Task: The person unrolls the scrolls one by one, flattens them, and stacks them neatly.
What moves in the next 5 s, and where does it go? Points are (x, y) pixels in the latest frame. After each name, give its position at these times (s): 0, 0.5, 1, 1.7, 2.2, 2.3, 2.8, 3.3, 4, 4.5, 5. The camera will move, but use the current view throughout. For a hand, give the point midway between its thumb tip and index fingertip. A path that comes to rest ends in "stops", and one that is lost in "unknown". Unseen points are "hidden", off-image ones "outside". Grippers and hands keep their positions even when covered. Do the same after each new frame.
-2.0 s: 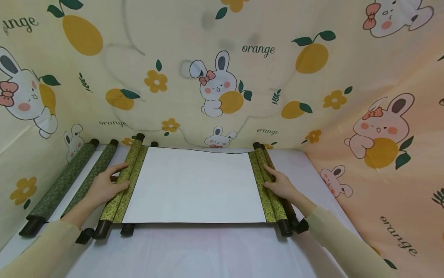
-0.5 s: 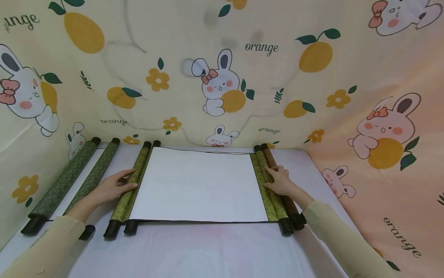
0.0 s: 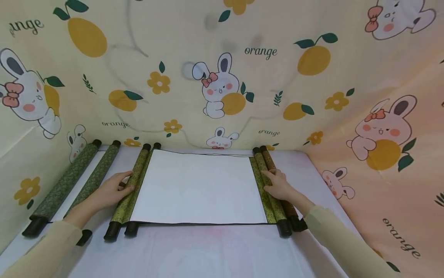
dark green patterned scroll: (78, 184) (78, 184) (81, 183) (85, 183) (86, 183) (87, 183) (87, 183) (92, 182) (97, 176) (133, 170) (181, 167)
left hand: (139, 179) (111, 171) (81, 175) (80, 180) (81, 182) (81, 183) (81, 182) (83, 181) (88, 179) (127, 179) (178, 181)
right hand: (266, 177) (231, 169) (167, 175) (109, 187) (94, 193) (93, 193) (90, 195) (95, 189) (112, 183) (150, 179) (195, 180)

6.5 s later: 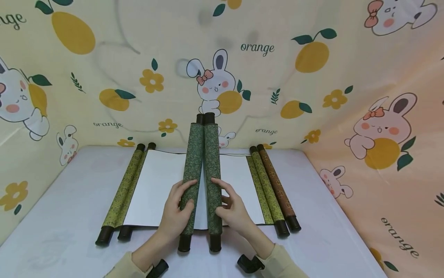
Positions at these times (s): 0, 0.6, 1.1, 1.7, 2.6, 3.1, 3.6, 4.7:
left hand: (200, 189) (201, 190) (189, 187) (192, 186) (184, 179) (177, 176) (176, 174) (174, 171)
right hand: (219, 193) (216, 191) (220, 187) (225, 181) (236, 175) (242, 175) (235, 175) (246, 172)

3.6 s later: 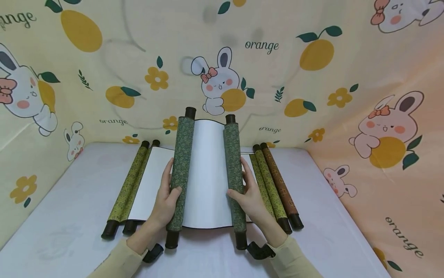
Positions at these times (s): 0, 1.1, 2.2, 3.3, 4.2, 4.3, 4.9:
dark green patterned scroll: (209, 173) (208, 170) (205, 177) (202, 183) (203, 187) stops
left hand: (180, 171) (178, 168) (160, 173) (153, 176) (148, 176) (149, 175) (150, 179)
right hand: (238, 173) (249, 170) (253, 169) (260, 174) (261, 174) (261, 174) (265, 175)

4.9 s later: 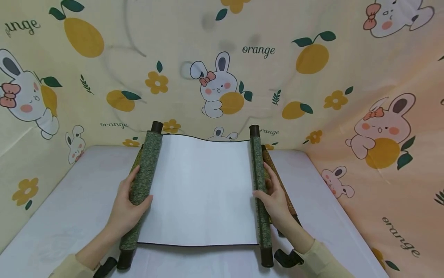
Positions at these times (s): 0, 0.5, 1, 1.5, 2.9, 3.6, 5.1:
dark green patterned scroll: (201, 190) (200, 190) (199, 192) (197, 195) (193, 197) (191, 196) (190, 187)
left hand: (150, 180) (140, 182) (136, 180) (137, 181) (123, 181) (120, 181) (122, 171)
right hand: (263, 176) (270, 176) (269, 173) (268, 174) (275, 176) (276, 176) (267, 167)

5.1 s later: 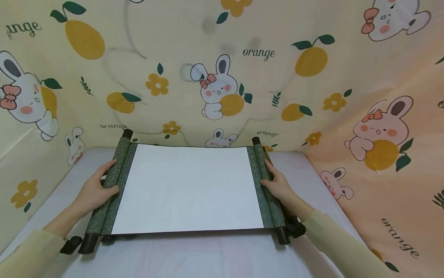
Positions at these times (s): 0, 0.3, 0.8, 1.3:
right hand: (267, 169) (264, 168) (261, 169) (258, 174)

